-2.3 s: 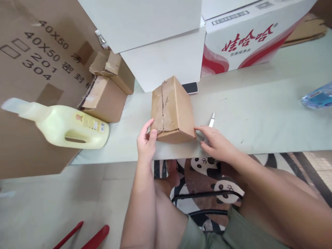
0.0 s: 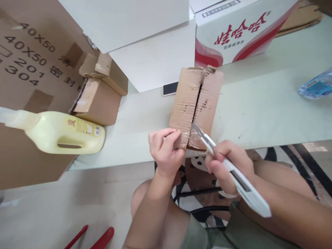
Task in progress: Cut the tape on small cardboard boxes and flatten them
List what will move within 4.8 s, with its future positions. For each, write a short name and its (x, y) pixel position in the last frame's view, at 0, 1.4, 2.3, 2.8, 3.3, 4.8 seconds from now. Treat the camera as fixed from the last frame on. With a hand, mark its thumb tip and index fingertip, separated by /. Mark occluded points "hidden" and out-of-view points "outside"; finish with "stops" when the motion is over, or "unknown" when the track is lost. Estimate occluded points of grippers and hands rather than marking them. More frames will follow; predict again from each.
small brown cardboard box: (196, 109) (173, 108) (177, 109) (171, 112) (177, 107) (160, 115)
white utility knife: (233, 172) (236, 150) (212, 122) (210, 128) stops
left hand: (175, 137)/(182, 134) (152, 124)/(145, 121) (156, 133)/(147, 131) (151, 135)/(138, 135) (157, 126)/(159, 124) (133, 126)/(142, 128)
right hand: (207, 161)/(218, 167) (211, 143)/(219, 142) (201, 140)/(201, 132) (204, 133)/(199, 134) (196, 130)/(201, 104) (218, 115)/(218, 107)

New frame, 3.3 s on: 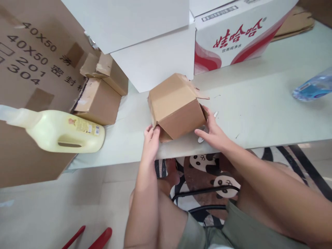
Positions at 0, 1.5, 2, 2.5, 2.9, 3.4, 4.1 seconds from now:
small brown cardboard box: (176, 107) (160, 115) outside (295, 15) stops
small brown cardboard box: (98, 101) (98, 101) (98, 101) (98, 101) (98, 101) (102, 105) (163, 114)
left hand: (157, 126)/(159, 124) (134, 125)/(143, 127) (136, 121)/(147, 118) (141, 120)/(150, 119) (123, 126)/(128, 126) (100, 137)/(99, 138) (92, 139)/(97, 135)
right hand: (195, 129)/(200, 105) (216, 115)/(216, 108) outside unknown

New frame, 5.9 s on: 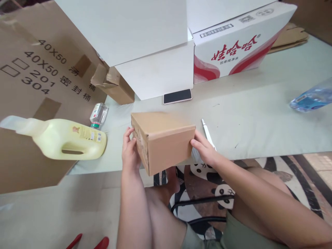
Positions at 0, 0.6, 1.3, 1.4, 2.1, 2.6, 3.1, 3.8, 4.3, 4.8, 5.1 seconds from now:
white utility knife: (208, 135) (208, 135) (208, 135) (207, 135) (187, 138) (185, 135) (186, 135) (206, 149) (210, 131) stops
small brown cardboard box: (162, 140) (161, 153) (158, 150) (158, 150) (163, 149) (165, 148) (168, 148) (152, 141) (161, 132) (164, 132) (165, 132)
left hand: (135, 136)/(134, 133) (140, 138)/(135, 132) (136, 137)/(132, 134) (136, 137)/(132, 134) (141, 135)/(138, 133) (143, 135)/(139, 133) (146, 133)/(138, 128) (131, 134)/(125, 132) (135, 138)/(129, 128) (136, 131)/(140, 128) (135, 138)/(149, 134)
right hand: (190, 140)/(178, 130) (190, 135)/(187, 136) (203, 131)/(203, 123) (204, 131)/(202, 124) (189, 137)/(183, 135) (188, 136)/(183, 134) (185, 137)/(180, 134) (195, 148)/(189, 149) (195, 133)/(188, 131) (192, 132)/(187, 125) (189, 145)/(184, 124)

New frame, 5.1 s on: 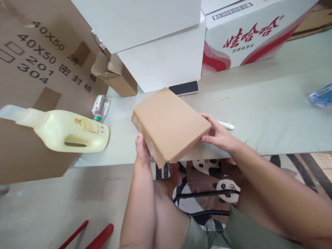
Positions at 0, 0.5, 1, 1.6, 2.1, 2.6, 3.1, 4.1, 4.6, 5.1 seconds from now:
white utility knife: (224, 125) (224, 125) (224, 125) (224, 125) (224, 125) (218, 119) (217, 113) (209, 113) (204, 119) (232, 119)
small brown cardboard box: (170, 126) (168, 120) (158, 119) (173, 122) (175, 126) (167, 131) (164, 129) (167, 128) (170, 130) (174, 134)
left hand: (140, 131)/(154, 128) (150, 132)/(150, 129) (121, 137)/(130, 129) (135, 135)/(142, 130) (139, 135)/(147, 131) (130, 141)/(141, 133) (129, 142)/(136, 131) (135, 139)/(140, 127) unknown
right hand: (199, 139)/(192, 118) (200, 125)/(199, 111) (193, 137)/(188, 128) (201, 142)/(192, 125) (203, 132)/(206, 135) (209, 122)/(206, 117) (217, 112)/(211, 106) (209, 118)/(202, 111) (204, 123)/(197, 118) (209, 118)/(205, 106)

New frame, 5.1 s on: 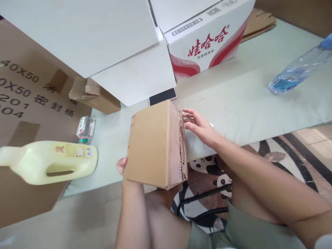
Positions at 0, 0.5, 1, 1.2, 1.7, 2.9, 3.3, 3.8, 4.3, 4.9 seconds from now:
white utility knife: (210, 124) (210, 124) (210, 124) (210, 124) (210, 124) (216, 128) (211, 132) (207, 128) (206, 129) (201, 132)
small brown cardboard box: (157, 144) (161, 147) (161, 141) (158, 142) (155, 136) (151, 133) stops
left hand: (124, 157)/(133, 150) (131, 158)/(139, 148) (129, 146)/(123, 141) (144, 152)/(135, 142) (172, 154)/(175, 137) (167, 150)/(172, 144) (167, 150)/(173, 144) (167, 151)/(173, 144) (168, 150)/(173, 144) (172, 148)/(173, 145)
right hand: (183, 124)/(180, 112) (187, 130)/(180, 116) (187, 128)/(186, 118) (184, 131)/(186, 124) (191, 130)/(186, 124) (193, 140)/(199, 138) (186, 136)/(188, 135) (187, 134)/(188, 133) (187, 134)/(188, 134) (199, 126)/(191, 121)

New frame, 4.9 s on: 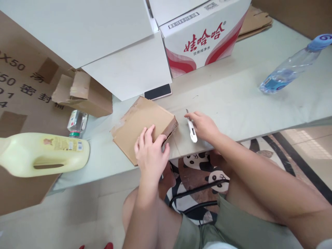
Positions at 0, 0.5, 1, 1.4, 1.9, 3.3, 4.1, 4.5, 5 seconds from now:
white utility knife: (191, 128) (181, 123) stops
small brown cardboard box: (144, 127) (141, 128) (141, 129) (146, 124) (153, 122) (149, 121) stops
left hand: (164, 143)/(165, 140) (118, 151)/(116, 156) (116, 144)/(110, 139) (112, 144)/(112, 141) (128, 141)/(127, 138) (138, 142)/(131, 135) (140, 142)/(137, 137) stops
right hand: (192, 123)/(184, 118) (180, 132)/(175, 130) (176, 135)/(170, 127) (178, 126)/(179, 113) (175, 132)/(174, 117) (176, 136)/(171, 125) stops

